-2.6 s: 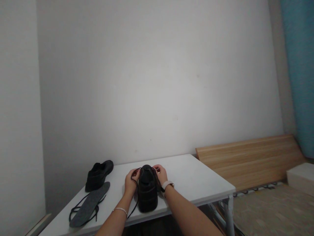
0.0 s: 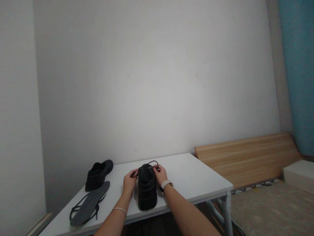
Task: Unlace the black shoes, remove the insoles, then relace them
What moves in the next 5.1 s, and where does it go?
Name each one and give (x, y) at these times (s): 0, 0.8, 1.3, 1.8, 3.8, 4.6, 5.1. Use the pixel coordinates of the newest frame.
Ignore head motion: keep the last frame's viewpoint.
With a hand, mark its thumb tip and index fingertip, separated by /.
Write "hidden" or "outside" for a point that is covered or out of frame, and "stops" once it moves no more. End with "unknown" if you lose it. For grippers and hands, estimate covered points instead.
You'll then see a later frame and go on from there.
black shoelace: (150, 163) (153, 167) (155, 169) (156, 174) (106, 197) stops
left hand: (139, 171)/(139, 170) (118, 173)/(118, 173) (141, 171)/(141, 171) (131, 170)/(130, 170) (101, 194)/(102, 189) (101, 199)/(102, 192) (101, 198)/(102, 192)
right hand: (154, 165)/(154, 165) (172, 160)/(173, 160) (153, 166)/(153, 166) (162, 162)/(163, 161) (137, 183)/(140, 181) unknown

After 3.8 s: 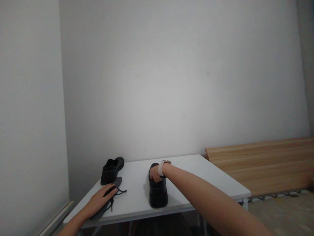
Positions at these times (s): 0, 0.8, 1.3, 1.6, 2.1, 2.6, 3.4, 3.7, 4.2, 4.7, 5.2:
black shoe: (158, 189) (158, 189) (157, 189) (157, 189) (155, 190) (155, 190) (155, 190) (155, 190) (150, 186) (142, 173) (131, 165)
black shoelace: (119, 191) (108, 189) stops
gray insole: hidden hidden hidden hidden (154, 168) (156, 165) (129, 148) (116, 188) (115, 194) stops

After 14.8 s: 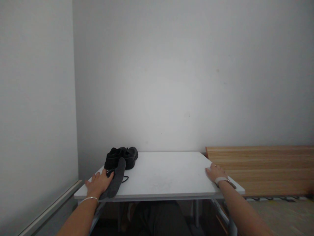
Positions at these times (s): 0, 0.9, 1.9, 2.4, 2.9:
left hand: (113, 172)/(107, 173) (113, 171)/(107, 173) (113, 172)/(107, 174) (112, 168)/(105, 164) (112, 169)/(111, 168)
right hand: (206, 169)/(211, 168) (206, 168)/(211, 168) (207, 168)/(210, 167) (138, 157)/(140, 153) (124, 156)/(125, 153)

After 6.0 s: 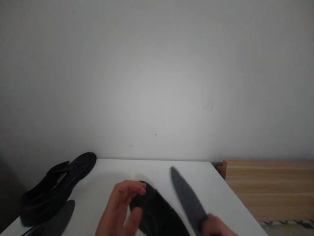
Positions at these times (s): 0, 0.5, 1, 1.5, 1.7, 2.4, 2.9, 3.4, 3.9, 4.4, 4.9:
black shoe: (159, 213) (163, 216) (169, 222) (167, 218) (162, 221) (156, 212) (153, 209) (157, 210) (160, 211) (158, 210) (158, 209)
gray insole: hidden (182, 202) (188, 201) (184, 188) (200, 208) (166, 211) (164, 211) (161, 211) hidden hidden hidden
left hand: (151, 203)/(153, 197) (164, 231)/(160, 205) (161, 214)/(162, 205) (149, 186)/(143, 201) (146, 192)/(151, 190) (151, 225)/(155, 192) (149, 231)/(155, 196) (150, 226)/(155, 195) (149, 221)/(154, 194) stops

